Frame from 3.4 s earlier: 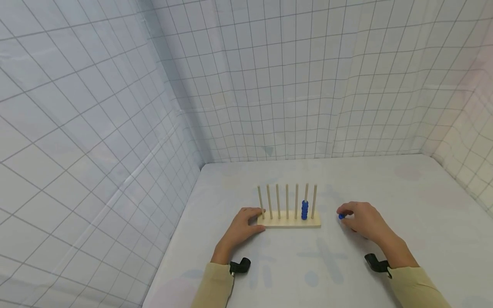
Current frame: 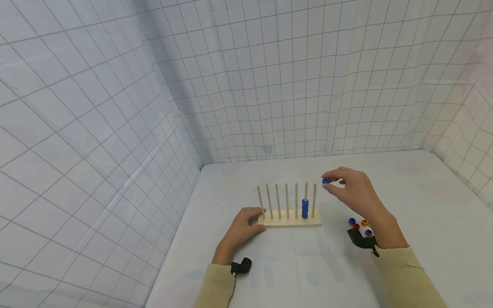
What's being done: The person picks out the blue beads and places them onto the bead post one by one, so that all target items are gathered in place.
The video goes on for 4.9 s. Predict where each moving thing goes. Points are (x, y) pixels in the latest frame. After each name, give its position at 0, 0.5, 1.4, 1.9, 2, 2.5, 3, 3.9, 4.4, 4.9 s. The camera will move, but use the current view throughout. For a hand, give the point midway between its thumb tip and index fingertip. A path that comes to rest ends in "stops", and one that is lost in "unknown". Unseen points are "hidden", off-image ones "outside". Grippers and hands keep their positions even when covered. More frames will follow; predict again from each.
blue bead: (326, 181) (320, 178) (309, 179) (307, 181) (307, 181) (306, 184) (306, 185) (306, 188) (306, 190) (306, 193)
right hand: (315, 183) (309, 180) (299, 181) (297, 182) (296, 183) (296, 185) (296, 187) (296, 190) (296, 191) (296, 195)

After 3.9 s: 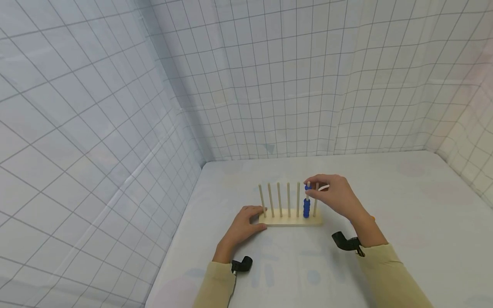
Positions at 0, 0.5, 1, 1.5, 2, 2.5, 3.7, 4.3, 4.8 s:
blue bead: (307, 187) (308, 190) (307, 193) (307, 195) stops
right hand: (297, 189) (297, 191) (298, 194) (298, 196) (303, 196) (313, 199) (336, 216) (341, 221) (340, 225)

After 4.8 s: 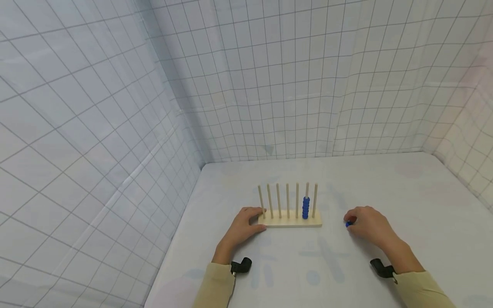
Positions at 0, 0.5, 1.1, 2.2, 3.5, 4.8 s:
blue bead: (349, 224) (346, 220) (342, 211) (340, 198) (327, 183) (309, 181)
right hand: (339, 226) (335, 220) (331, 212) (329, 199) (316, 183) (298, 181)

